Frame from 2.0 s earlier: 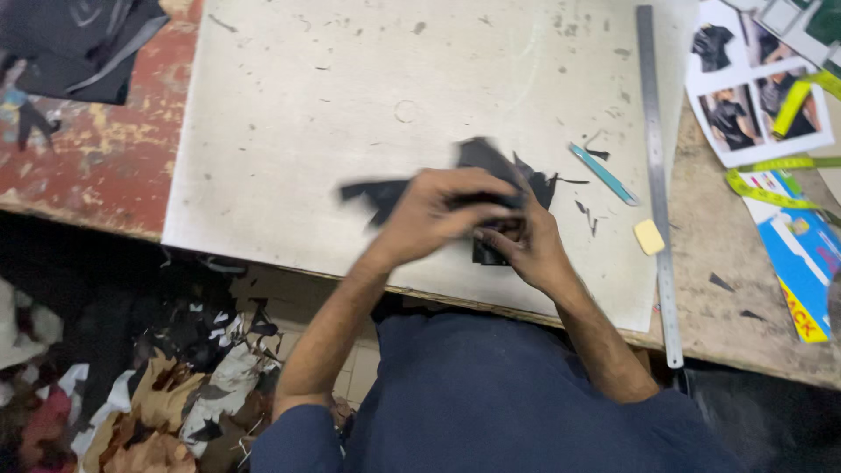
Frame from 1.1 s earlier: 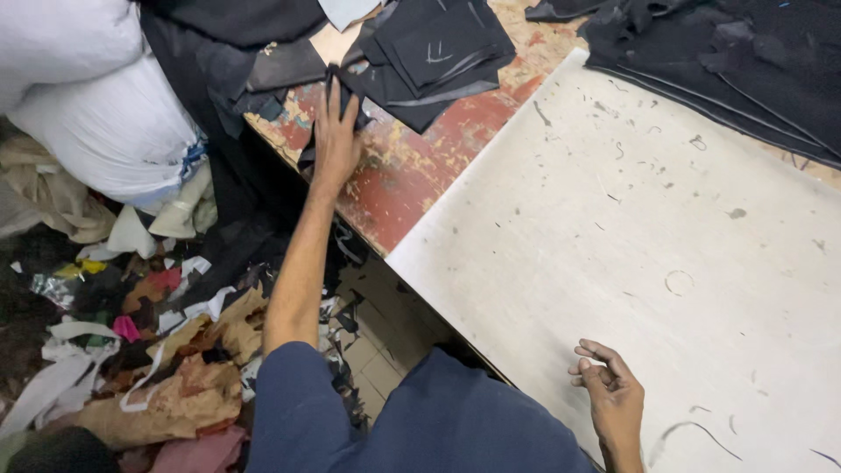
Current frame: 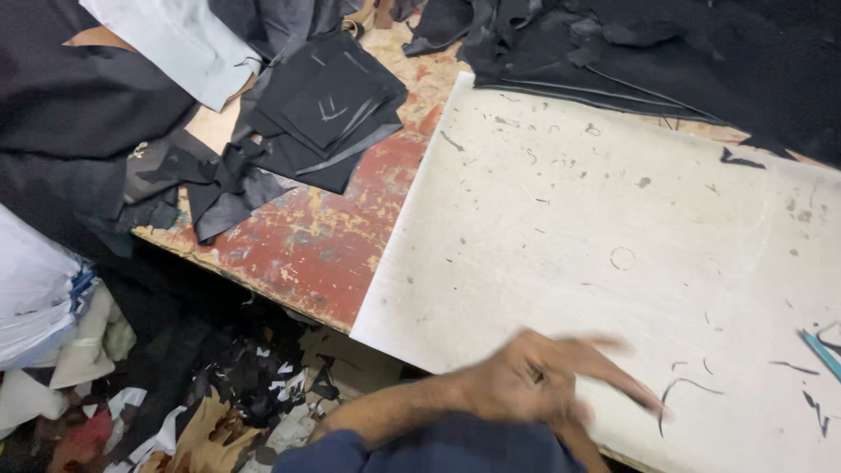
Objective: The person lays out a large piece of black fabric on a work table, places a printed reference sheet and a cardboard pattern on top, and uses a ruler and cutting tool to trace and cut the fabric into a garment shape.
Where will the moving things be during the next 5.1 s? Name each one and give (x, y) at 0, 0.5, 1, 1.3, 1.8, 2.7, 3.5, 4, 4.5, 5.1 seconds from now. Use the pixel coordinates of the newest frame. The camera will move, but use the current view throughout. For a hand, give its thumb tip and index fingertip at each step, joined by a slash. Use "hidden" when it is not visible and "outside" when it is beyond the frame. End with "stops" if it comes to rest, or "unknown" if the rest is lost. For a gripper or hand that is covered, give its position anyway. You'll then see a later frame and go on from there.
teal cutting knife: (821, 353) (821, 353) (812, 355) outside outside stops
right hand: (519, 362)/(519, 348) (679, 408)/(679, 390) (788, 375)/(780, 350) (831, 365)/(826, 350) (793, 443)/(809, 419) (703, 433)/(754, 395) outside outside/(818, 434) outside/(803, 431) outside

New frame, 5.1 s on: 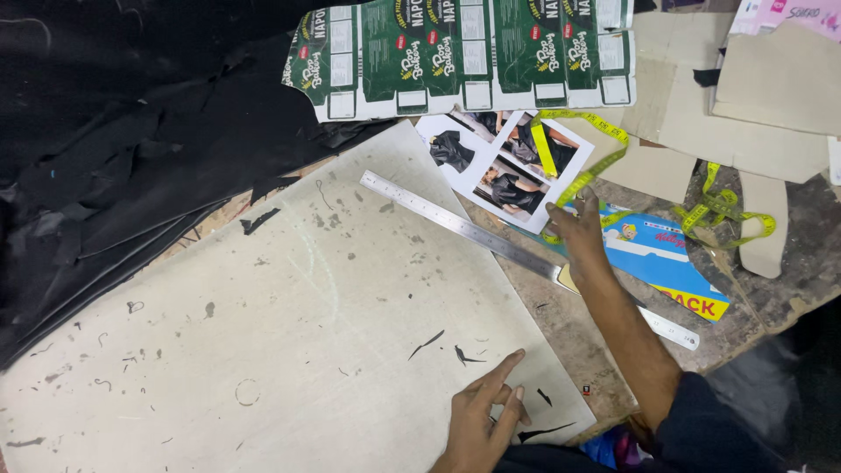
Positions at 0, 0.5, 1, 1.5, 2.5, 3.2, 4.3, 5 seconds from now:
printed reference photo sheet: (505, 164) (503, 163) (504, 152) (407, 348) (302, 376) (294, 383) stops
left hand: (519, 392)/(519, 351) (503, 408)/(502, 370) (500, 434)/(501, 396) (369, 325)/(355, 302) (265, 324)/(279, 306) (267, 330)/(289, 316) stops
right hand: (550, 205)/(590, 182) (539, 211)/(574, 186) (530, 164)/(521, 167) (440, 391)/(437, 369) (376, 294)/(377, 279) (381, 298)/(384, 283) stops

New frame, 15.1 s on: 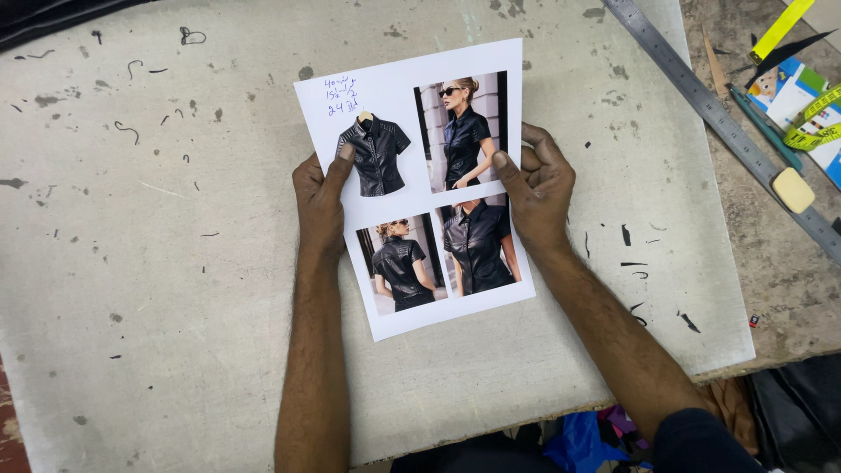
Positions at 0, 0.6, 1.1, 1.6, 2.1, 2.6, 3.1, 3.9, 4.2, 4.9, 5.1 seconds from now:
printed reference photo sheet: (432, 202) (430, 202) (430, 201) (430, 201) (432, 202) (428, 189) (449, 176) (816, 128) (815, 122) outside outside
left hand: (347, 151)/(364, 155) (346, 150)/(364, 155) (345, 151)/(362, 156) (345, 151)/(363, 156) (349, 150)/(366, 153) (349, 128)/(368, 128) (355, 107)/(368, 101) (648, 59)/(664, 56) (660, 52)/(678, 51) (636, 325)/(637, 268) (624, 359)/(632, 291)
right hand: (498, 155)/(506, 128) (496, 154)/(502, 130) (495, 153)/(503, 128) (496, 154)/(503, 129) (497, 154)/(504, 129) (484, 136)/(486, 116) (502, 196)/(511, 129) (836, 215)/outside (823, 212)/(839, 154) (839, 102)/outside (817, 56)/(838, 24)

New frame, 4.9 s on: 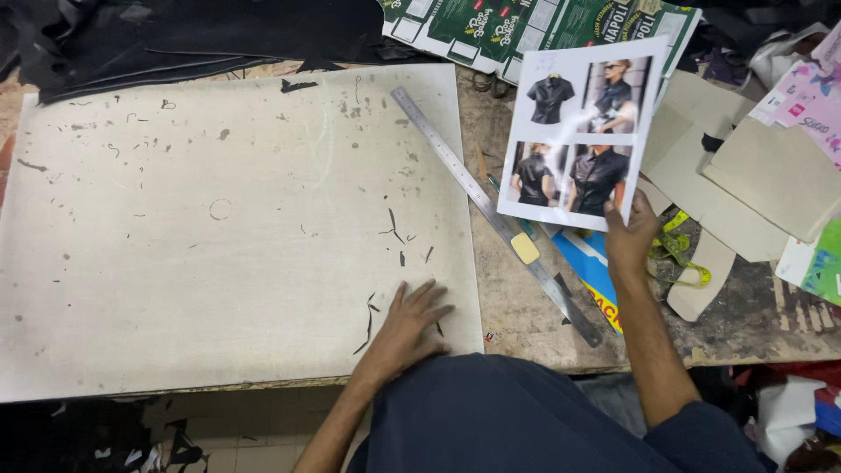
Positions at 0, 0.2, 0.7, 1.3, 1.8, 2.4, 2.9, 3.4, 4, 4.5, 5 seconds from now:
printed reference photo sheet: (576, 137) (560, 110) (518, 95) (507, 115) stops
large black leather piece: (197, 37) (197, 37) (197, 37) (197, 37) (197, 37) (197, 37) (217, 22) (236, 18) (133, 27) (237, 277) (239, 290)
left hand: (447, 345)/(452, 299) (437, 373)/(448, 317) (438, 360)/(446, 338) (420, 348)/(416, 319) (456, 387)/(449, 336) (444, 388)/(451, 377) (248, 246)/(259, 232) (200, 59)/(201, 47) outside (81, 372)/(90, 356) (97, 375)/(74, 368)
right hand: (607, 202)/(614, 186) (590, 169)/(598, 150) (542, 139)/(555, 113) (532, 191)/(549, 160) (518, 241)/(511, 222) (406, 265)/(389, 245) (383, 68)/(373, 46) (391, 66)/(389, 46) (380, 65)/(358, 34) (445, 323)/(426, 305) (426, 366)/(416, 352)

